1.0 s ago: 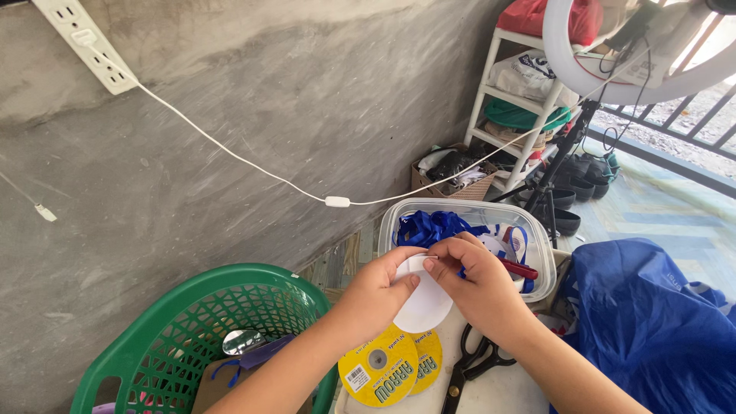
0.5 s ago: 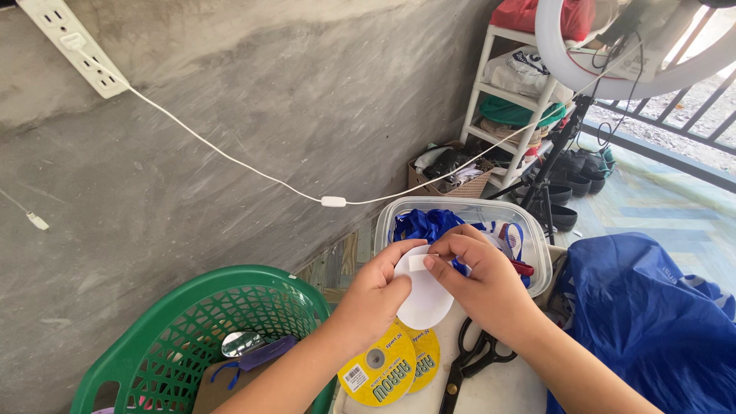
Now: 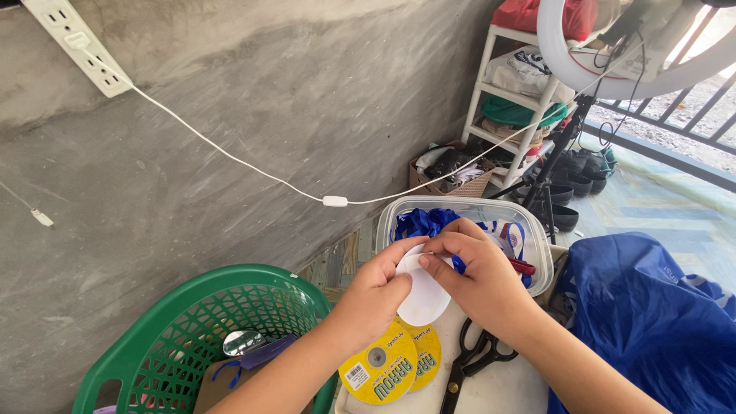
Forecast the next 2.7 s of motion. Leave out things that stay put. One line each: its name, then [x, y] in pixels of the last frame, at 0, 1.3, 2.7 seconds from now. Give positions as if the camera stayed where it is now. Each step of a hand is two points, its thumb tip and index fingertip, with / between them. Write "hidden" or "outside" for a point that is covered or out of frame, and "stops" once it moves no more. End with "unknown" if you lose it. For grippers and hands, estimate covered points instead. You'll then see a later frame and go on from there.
white round paper disc: [421, 285] [445, 236] [493, 276]
left hand: [410, 281]/[431, 244] [429, 234]/[449, 199] [483, 257]/[481, 255]
right hand: [423, 262]/[424, 258] [443, 217]/[485, 194] [496, 248]/[491, 248]

